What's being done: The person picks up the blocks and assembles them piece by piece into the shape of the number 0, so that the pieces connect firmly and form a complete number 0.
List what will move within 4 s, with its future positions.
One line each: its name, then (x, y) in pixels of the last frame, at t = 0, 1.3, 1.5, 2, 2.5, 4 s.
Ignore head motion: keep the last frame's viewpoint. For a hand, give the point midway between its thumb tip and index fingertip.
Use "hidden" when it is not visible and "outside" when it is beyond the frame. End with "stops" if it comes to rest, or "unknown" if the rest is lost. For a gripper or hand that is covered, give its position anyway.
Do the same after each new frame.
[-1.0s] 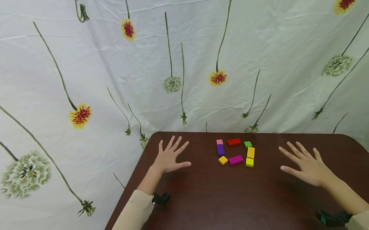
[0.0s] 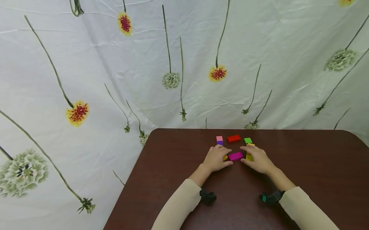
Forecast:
magenta rectangular block: (236, 156) (234, 160) (234, 165) (234, 179) (233, 184) (234, 183)
left hand: (225, 156) (223, 159) (222, 164) (222, 178) (221, 183) (220, 183)
right hand: (234, 154) (232, 160) (231, 165) (231, 179) (231, 184) (245, 160)

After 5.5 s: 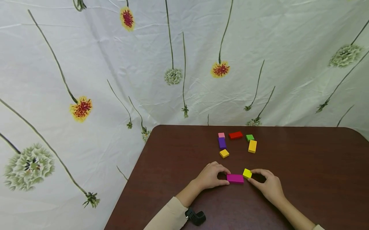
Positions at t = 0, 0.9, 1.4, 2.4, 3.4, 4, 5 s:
golden yellow square block: (224, 153) (224, 153) (224, 153) (225, 154) (222, 166) (221, 171) (221, 171)
left hand: (222, 179) (222, 179) (222, 177) (217, 153) (214, 166) (213, 171) (214, 172)
right hand: (241, 175) (233, 174) stops

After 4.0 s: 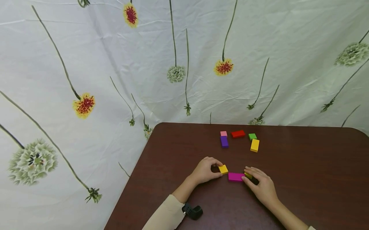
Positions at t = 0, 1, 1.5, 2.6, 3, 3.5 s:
left hand: (215, 170) (216, 171) (222, 174) (221, 173) (220, 170) (221, 169)
right hand: (235, 174) (235, 174) (235, 174) (249, 144) stops

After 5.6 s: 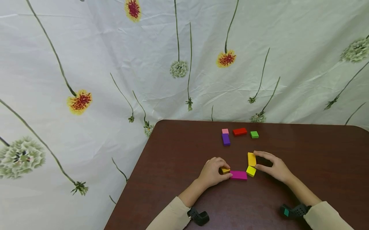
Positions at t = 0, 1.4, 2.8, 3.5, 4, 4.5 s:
purple rectangular block: (226, 139) (226, 139) (226, 139) (224, 150) (222, 154) (222, 156)
left hand: (223, 172) (222, 163) (218, 138) (215, 148) (214, 153) (214, 155)

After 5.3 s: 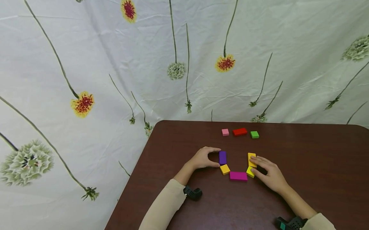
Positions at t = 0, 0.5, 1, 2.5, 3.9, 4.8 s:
green square block: (255, 135) (255, 135) (255, 135) (255, 135) (249, 147) (248, 149)
right hand: (243, 165) (243, 165) (243, 164) (249, 134) (243, 146) (243, 148)

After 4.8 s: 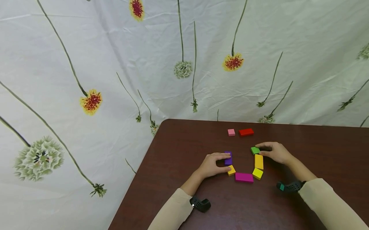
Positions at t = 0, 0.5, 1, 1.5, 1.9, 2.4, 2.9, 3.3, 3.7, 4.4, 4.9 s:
pink square block: (231, 132) (231, 132) (231, 132) (231, 132) (231, 132) (231, 132) (232, 133) (231, 134) (231, 144) (231, 148) (232, 149)
left hand: (223, 162) (223, 162) (223, 162) (224, 162) (223, 154) (221, 131) (224, 131) (224, 133) (224, 143) (223, 146) (224, 147)

